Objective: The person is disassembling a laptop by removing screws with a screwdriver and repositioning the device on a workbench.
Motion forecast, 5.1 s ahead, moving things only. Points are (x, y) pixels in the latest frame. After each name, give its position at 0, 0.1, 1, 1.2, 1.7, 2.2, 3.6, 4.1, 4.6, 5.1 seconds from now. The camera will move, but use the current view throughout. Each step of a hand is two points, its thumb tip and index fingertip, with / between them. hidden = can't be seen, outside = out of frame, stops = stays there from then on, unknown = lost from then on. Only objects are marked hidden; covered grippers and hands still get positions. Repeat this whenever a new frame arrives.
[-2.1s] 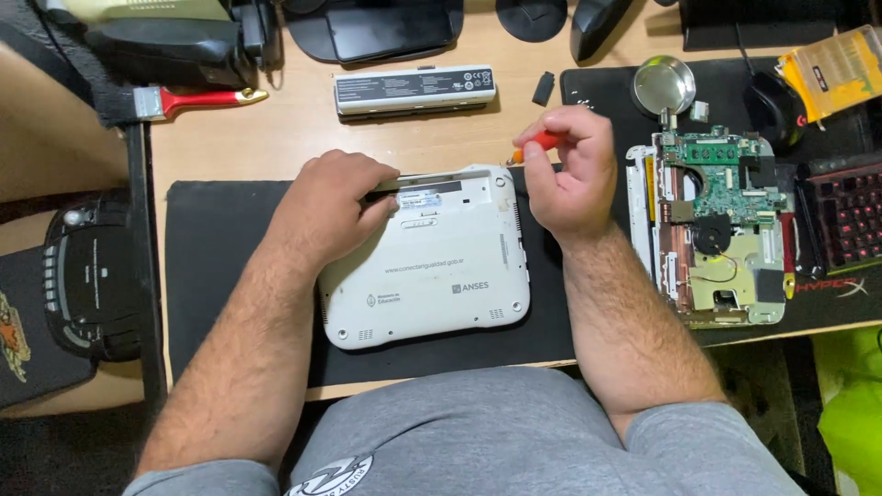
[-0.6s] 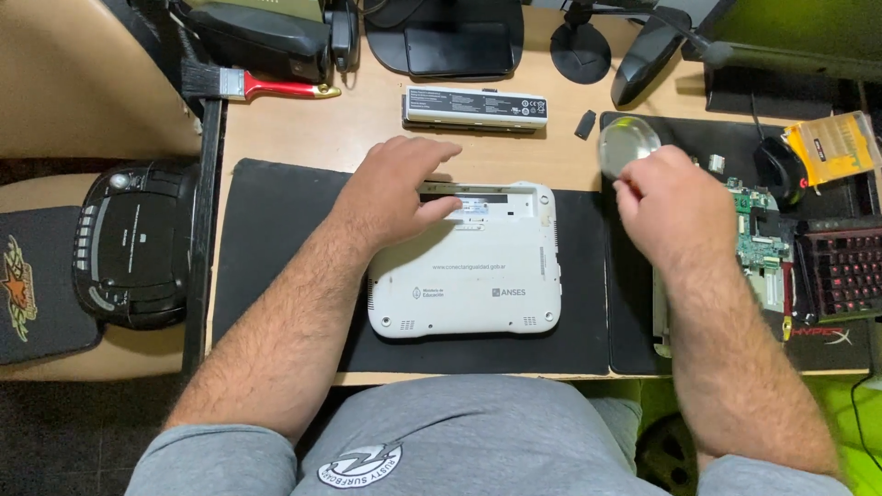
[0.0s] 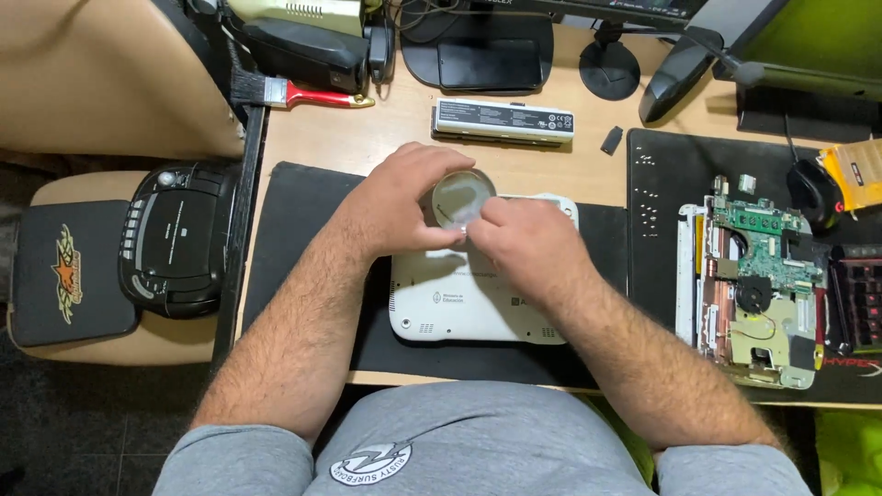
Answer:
red and orange screwdriver: hidden hidden (601, 190) (571, 195) (581, 195) (584, 194) (580, 195) (580, 197) stops
round metal tin: (462, 198) (458, 200) (361, 148) stops
left hand: (463, 239)/(475, 169) (459, 243)/(472, 168) (376, 178)/(351, 110) (379, 170)/(352, 106) (483, 214)/(488, 197) (487, 219)/(486, 204) stops
right hand: (476, 225)/(486, 236) (471, 226)/(480, 235) (589, 184)/(609, 159) (564, 192)/(565, 175) (569, 186)/(577, 173) (578, 183)/(583, 172) (572, 194)/(582, 171) (577, 195)/(584, 177) (577, 194)/(585, 176) (576, 197)/(585, 188)

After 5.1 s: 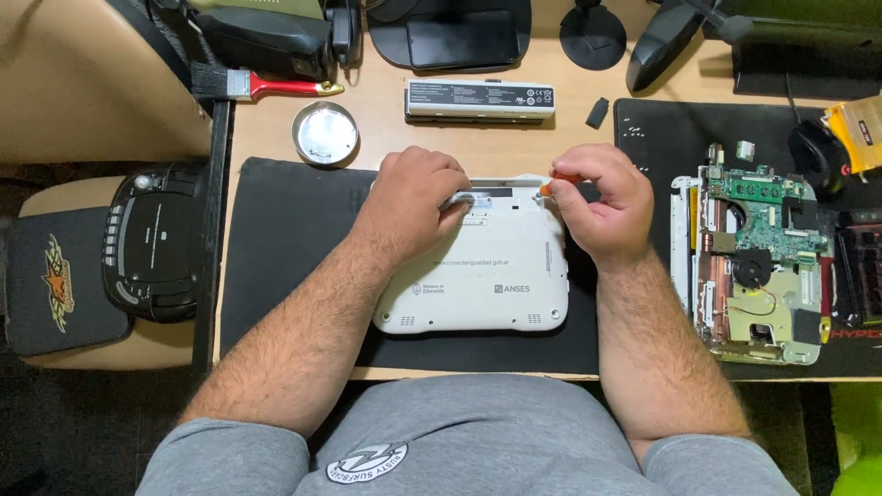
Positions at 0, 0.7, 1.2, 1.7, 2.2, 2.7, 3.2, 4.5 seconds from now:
right hand: (552, 176)/(561, 166) (576, 172)/(558, 168) (577, 168)/(559, 158) (554, 173)/(559, 167) (564, 168)/(566, 146) (571, 171)/(564, 150) (542, 180)/(557, 153) (564, 176)/(596, 155)

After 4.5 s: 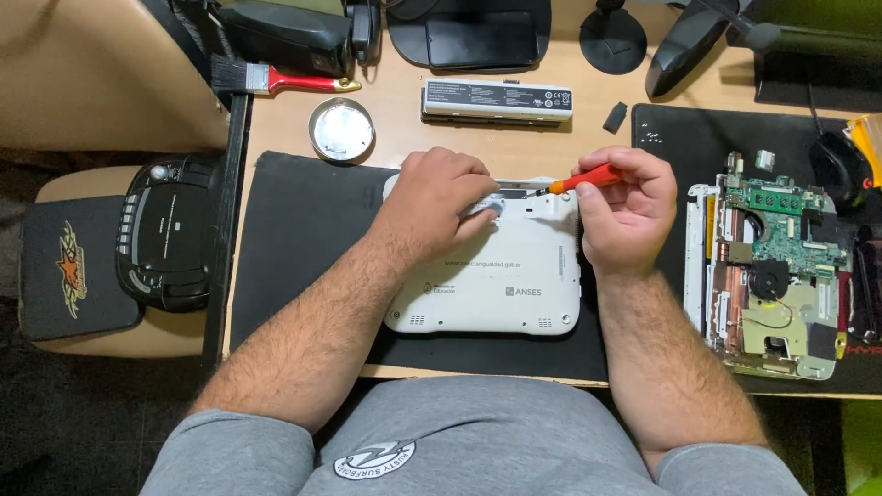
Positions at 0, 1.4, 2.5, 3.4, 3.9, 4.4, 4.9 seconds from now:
red and orange screwdriver: (579, 180) (538, 192) (516, 185) stops
left hand: (495, 212)/(491, 190) (422, 145)/(416, 123) (496, 212)/(498, 185) (510, 196)/(512, 196) (512, 201)/(509, 197) (516, 202)/(510, 197) (477, 199)/(481, 188)
right hand: (580, 181)/(614, 160) (535, 197)/(546, 177) (527, 181)/(516, 162) (528, 185)/(515, 166) (519, 190)/(513, 176) (524, 189)/(518, 173) (514, 190)/(519, 166)

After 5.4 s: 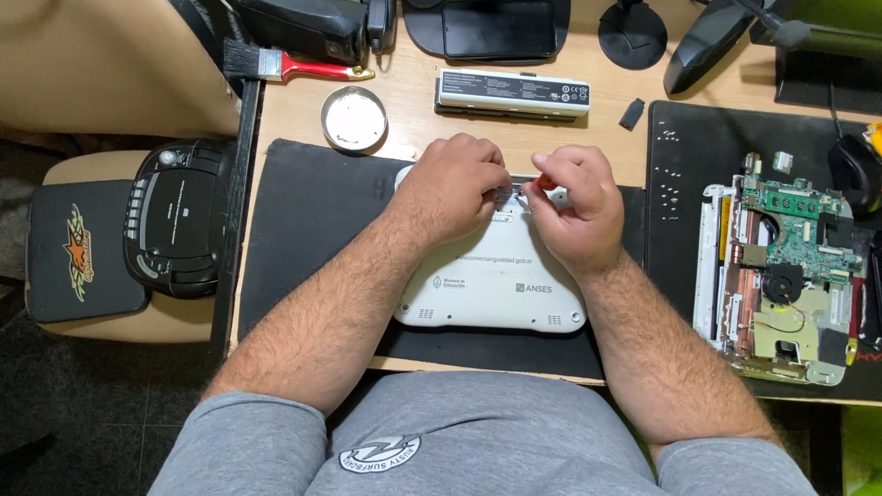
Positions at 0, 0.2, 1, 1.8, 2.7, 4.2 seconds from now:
right hand: (531, 180)/(535, 154) (545, 180)/(551, 150) (544, 178)/(544, 153) (543, 186)/(536, 159) (546, 187)/(546, 159) (548, 185)/(555, 153)

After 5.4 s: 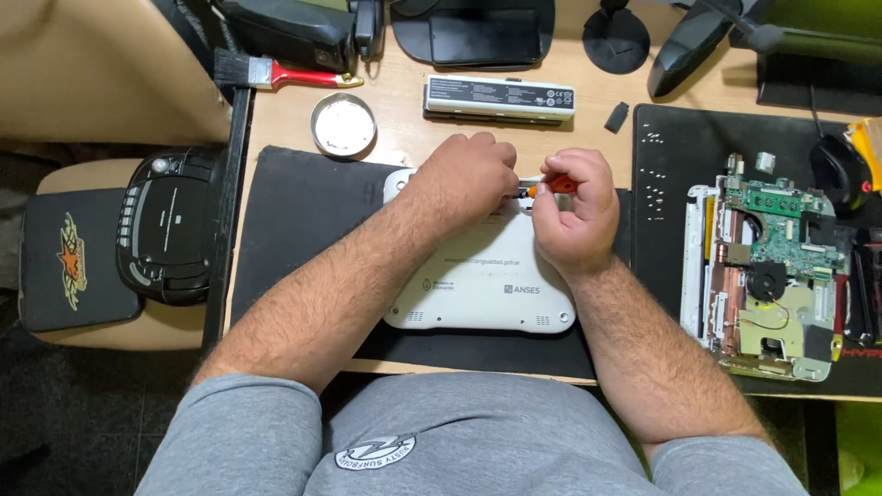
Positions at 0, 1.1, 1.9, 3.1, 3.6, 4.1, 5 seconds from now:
red and orange screwdriver: (551, 186) (561, 187) (538, 186) (531, 187) (526, 184) (529, 185) (533, 187)
left hand: (500, 195)/(505, 193) (517, 191)/(514, 190) (478, 200)/(481, 190) (488, 203)/(500, 201) (486, 202)/(498, 201) (487, 202)/(502, 200) (496, 205)/(498, 189)
right hand: (547, 182)/(547, 160) (555, 182)/(566, 160) (526, 186)/(551, 164) (509, 187)/(530, 166) (521, 184)/(532, 166) (525, 188)/(531, 154) (538, 191)/(554, 163)

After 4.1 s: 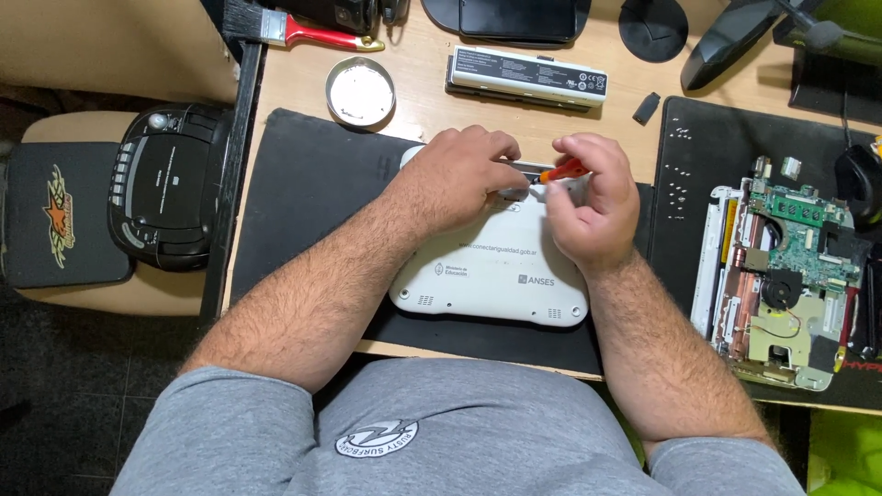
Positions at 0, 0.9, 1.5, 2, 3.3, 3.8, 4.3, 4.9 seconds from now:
red and orange screwdriver: (558, 172) (564, 174) (568, 168) (570, 169) (447, 150) (434, 142) (431, 135) (434, 147)
left hand: (510, 187)/(525, 186) (518, 191)/(521, 173) (358, 82)/(353, 79) (404, 134)/(406, 117) (415, 161)/(425, 158) (435, 154)/(436, 159) (437, 155)/(421, 144) (439, 158)/(444, 140)
right hand: (553, 175)/(566, 139) (568, 179)/(590, 151) (574, 175)/(587, 151) (567, 176)/(592, 149) (434, 157)/(438, 127) (426, 153)/(422, 118) (410, 136)/(420, 118) (424, 156)/(424, 133)

